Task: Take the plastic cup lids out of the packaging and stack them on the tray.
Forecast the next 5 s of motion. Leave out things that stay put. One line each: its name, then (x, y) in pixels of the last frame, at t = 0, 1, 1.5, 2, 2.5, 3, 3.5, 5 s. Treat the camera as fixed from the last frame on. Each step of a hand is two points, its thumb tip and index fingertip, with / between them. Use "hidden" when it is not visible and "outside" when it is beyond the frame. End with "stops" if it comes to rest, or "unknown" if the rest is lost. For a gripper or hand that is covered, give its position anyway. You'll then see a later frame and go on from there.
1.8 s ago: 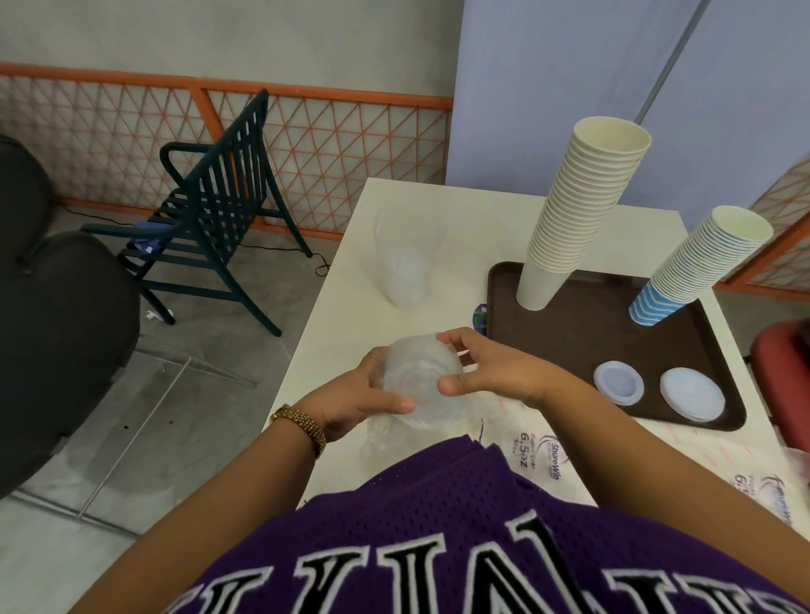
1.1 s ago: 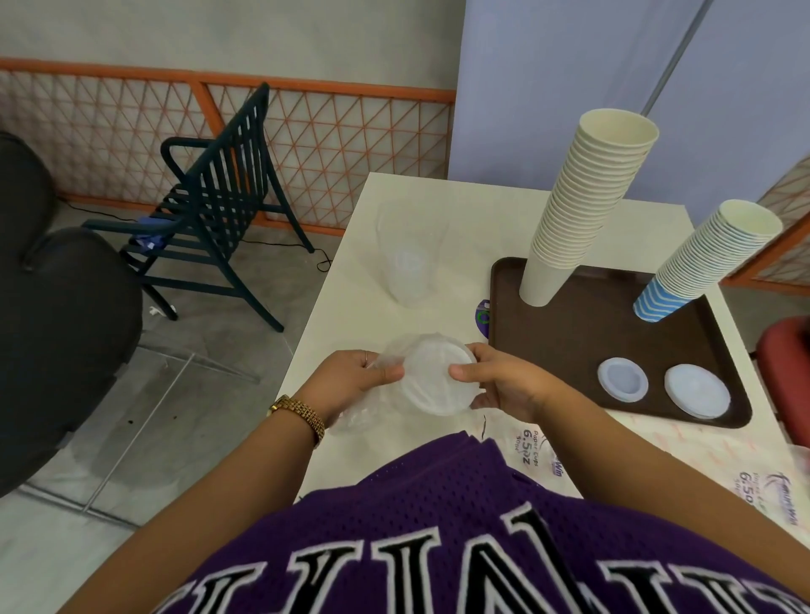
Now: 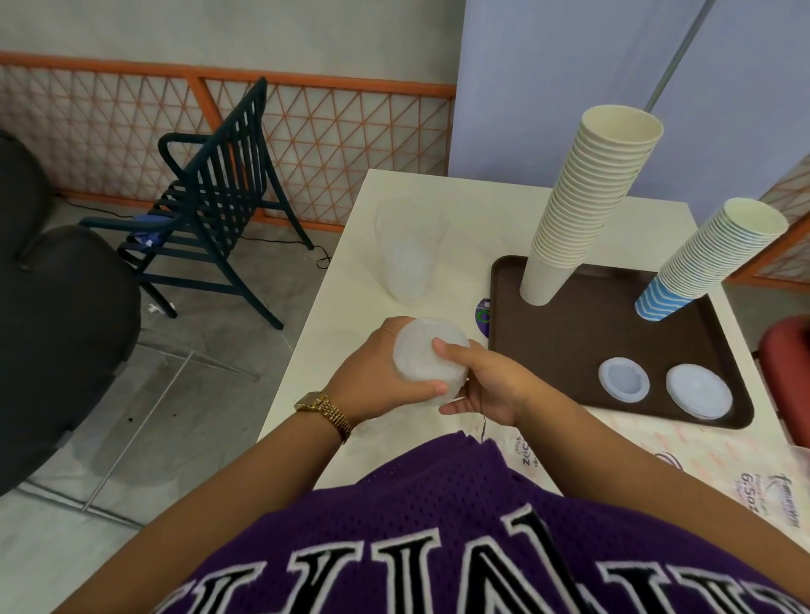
clear plastic packaging sleeve: (386, 424) (361, 401) (360, 395) (366, 359) (396, 341) (437, 328) (452, 312) (631, 404)
left hand: (449, 384)/(426, 318) (374, 396)/(344, 344) (368, 385)/(337, 340) (375, 350)/(331, 299) (407, 325)/(409, 246) (402, 353)/(391, 345) (388, 236)/(401, 256) (653, 379)/(660, 357)
right hand: (436, 344)/(433, 349) (436, 344)/(449, 343) (443, 347)/(456, 353) (451, 309)/(454, 292) (429, 308)/(419, 314) (462, 285)/(453, 292) (577, 309)/(546, 321) (759, 393)/(744, 408)

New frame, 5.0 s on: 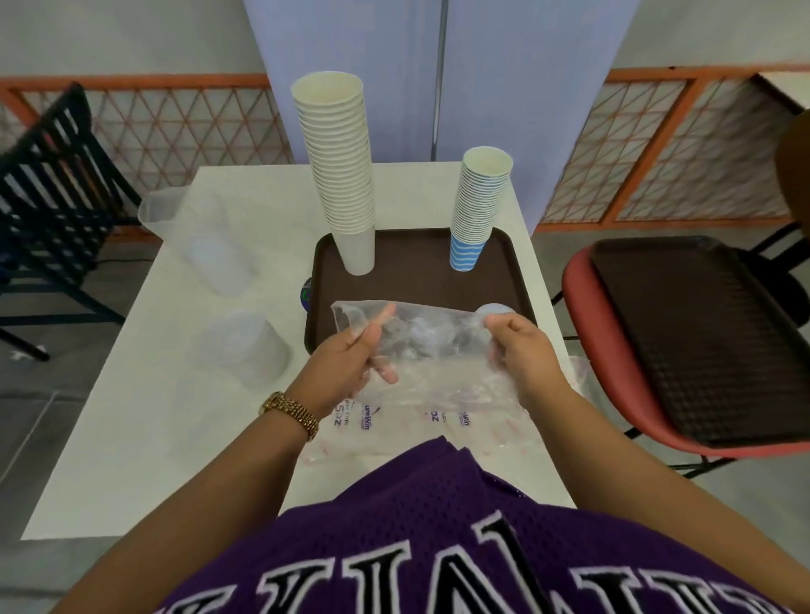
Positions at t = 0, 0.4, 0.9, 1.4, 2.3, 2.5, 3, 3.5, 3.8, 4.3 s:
clear plastic packaging sleeve: (424, 348) (414, 342) (414, 355) (407, 392) (433, 422) (427, 433) (420, 429) (416, 411) stops
left hand: (376, 318)/(390, 298) (366, 321)/(372, 291) (344, 333)/(359, 330) (353, 361)/(355, 377) (419, 382)/(421, 343) (419, 415)/(411, 377) (375, 415)/(355, 377) (346, 408)/(336, 369) (262, 390)/(230, 354) (263, 363)/(232, 323)
right hand: (493, 314)/(485, 330) (480, 316)/(474, 344) (492, 335)/(492, 375) (466, 368)/(470, 395) (439, 367)/(440, 354) (431, 411)/(428, 382) (466, 412)/(485, 370) (419, 377)/(418, 364) (303, 345)/(301, 331) (256, 349)/(254, 348)

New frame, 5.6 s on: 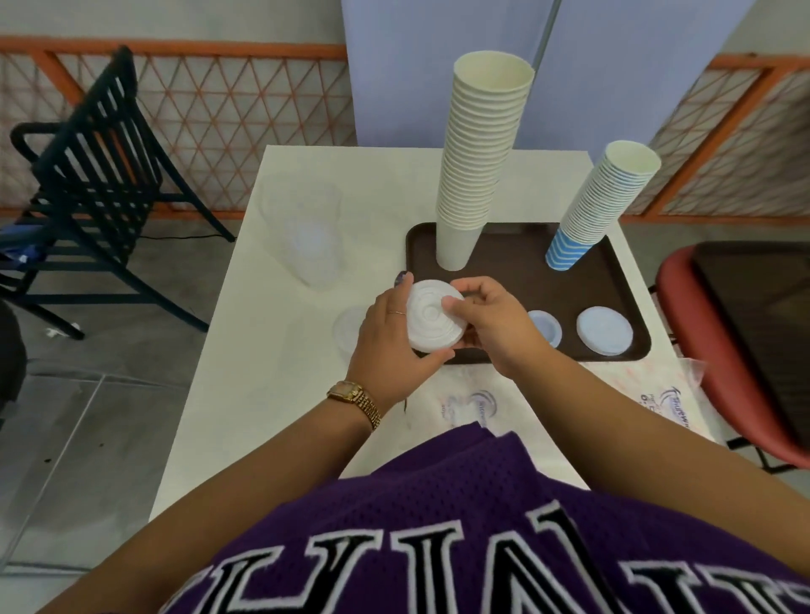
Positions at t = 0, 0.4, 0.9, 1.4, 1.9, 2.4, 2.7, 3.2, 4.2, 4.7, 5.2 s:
stack of translucent plastic lids: (351, 332) (351, 332) (347, 332) (351, 336) (356, 338) (371, 337) (373, 338) (375, 349) (358, 340) stops
small bunch of plastic lids: (434, 315) (580, 312) (597, 326) (583, 323) (614, 325) (614, 325) (614, 325) (614, 325) hidden hidden hidden
small bunch of plastic lids: hidden hidden hidden hidden hidden hidden hidden (361, 324) (618, 322) (610, 320) (600, 314)
left hand: (457, 346)/(407, 269) (412, 338)/(349, 301) (407, 340)/(353, 317) (411, 338)/(359, 314) (413, 358)/(334, 311) (412, 358)/(373, 321) (408, 354)/(373, 322) (405, 357)/(373, 325) (410, 354)/(357, 321) (411, 351)/(358, 320) (410, 352)/(347, 319)
right hand: (447, 300)/(449, 290) (604, 309)/(615, 304) (631, 326)/(637, 321) (589, 348)/(592, 299) (550, 315)/(558, 283) (417, 336)/(408, 321) (391, 350)/(382, 342) (383, 335)/(383, 334) (647, 309)/(643, 299) (593, 320)/(621, 293) (577, 323)/(603, 285)

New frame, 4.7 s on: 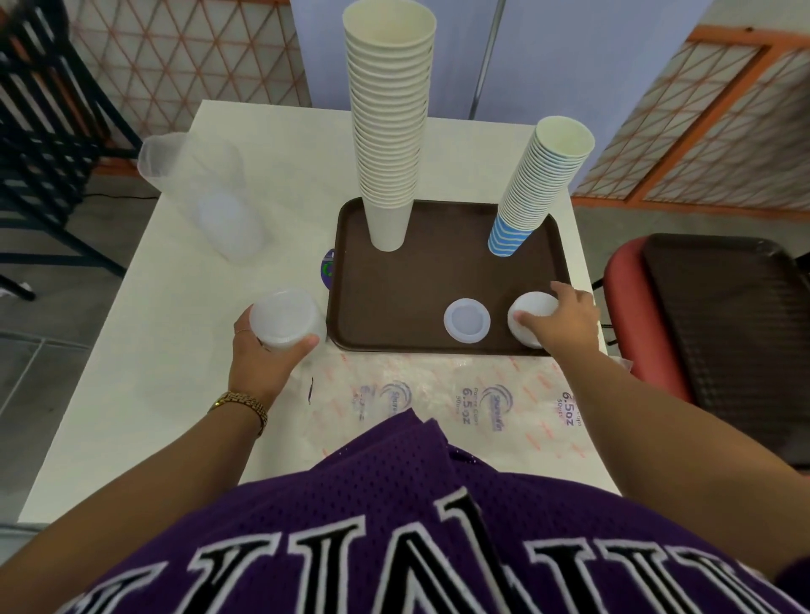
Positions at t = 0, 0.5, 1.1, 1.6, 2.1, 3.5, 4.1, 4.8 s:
stack of translucent plastic lids: (285, 320) (285, 319) (284, 317) (278, 323) (285, 322) (286, 320) (288, 324) (282, 343)
small bunch of plastic lids: hidden hidden hidden hidden (282, 283) (536, 318) stops
left hand: (317, 337)/(265, 301) (317, 338)/(252, 299) (317, 341)/(271, 299) (313, 349)/(273, 302) (314, 348)/(275, 302) (319, 341)/(274, 299) (317, 354)/(265, 307) (316, 355)/(275, 310)
right hand: (519, 312)/(554, 285) (502, 314)/(534, 276) (356, 318)/(356, 301) (310, 336)/(304, 331) (305, 298)/(306, 301) (560, 318)/(563, 300) (421, 286)/(424, 269) (287, 364)/(259, 288)

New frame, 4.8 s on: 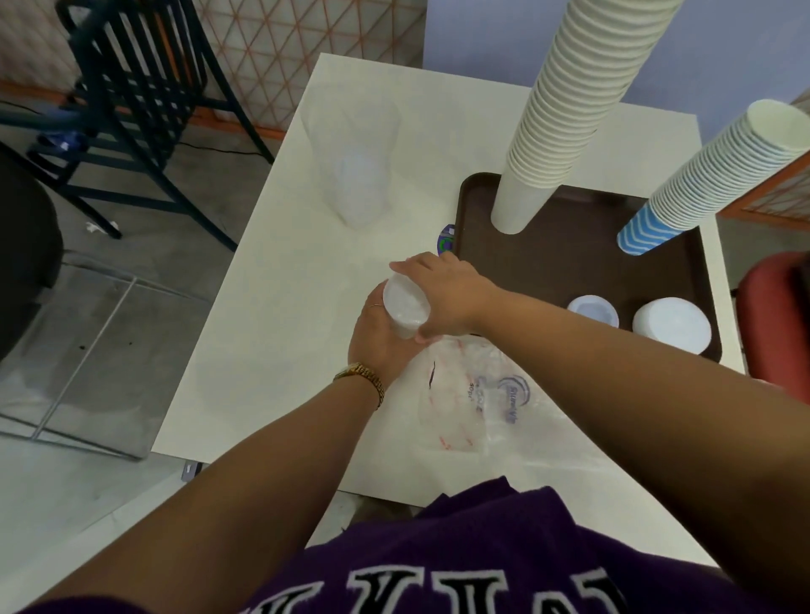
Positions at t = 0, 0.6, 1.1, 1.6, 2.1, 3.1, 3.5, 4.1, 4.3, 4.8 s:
stack of translucent plastic lids: (404, 317) (406, 317) (408, 317) (411, 311) (419, 308) (416, 303) stops
small bunch of plastic lids: (408, 299) (424, 293) (420, 292) (427, 279) (433, 267) (684, 311) (667, 319) (651, 318) (647, 317) (684, 321)
left hand: (439, 334)/(399, 281) (443, 335)/(392, 283) (443, 326)/(402, 278) (442, 330)/(390, 274) (444, 328)/(392, 275) (442, 327)/(383, 278) stops
right hand: (415, 339)/(393, 257) (416, 324)/(418, 252) (418, 301)/(419, 269) (435, 295)/(432, 267) (446, 279)/(443, 256) (721, 311)/(725, 307) (706, 314)/(722, 304) (646, 344)/(664, 286) (642, 346)/(657, 294) (591, 298)/(600, 267)

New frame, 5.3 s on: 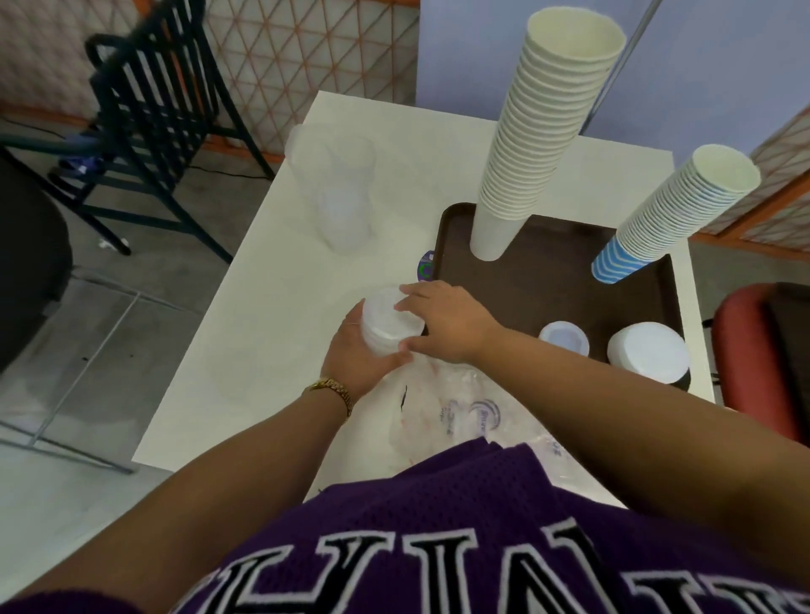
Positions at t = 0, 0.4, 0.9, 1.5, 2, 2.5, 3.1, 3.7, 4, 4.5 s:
small bunch of plastic lids: hidden (384, 314) (394, 309) (482, 304) (655, 334) (648, 349) (639, 344) (657, 348) stops
left hand: (418, 350)/(384, 302) (412, 355)/(381, 305) (416, 356)/(372, 310) (412, 358)/(361, 303) (414, 358)/(354, 300) (416, 358)/(352, 304) (415, 359)/(355, 311) (413, 362)/(363, 312) (412, 351)/(362, 305) (408, 352)/(372, 306)
right hand: (399, 341)/(394, 298) (388, 340)/(385, 300) (400, 325)/(397, 298) (491, 316)/(494, 282) (689, 333)/(693, 313) (684, 341)/(685, 313) (619, 352)/(651, 302) (467, 337)/(458, 314) (394, 346)/(392, 308) (387, 350)/(387, 314)

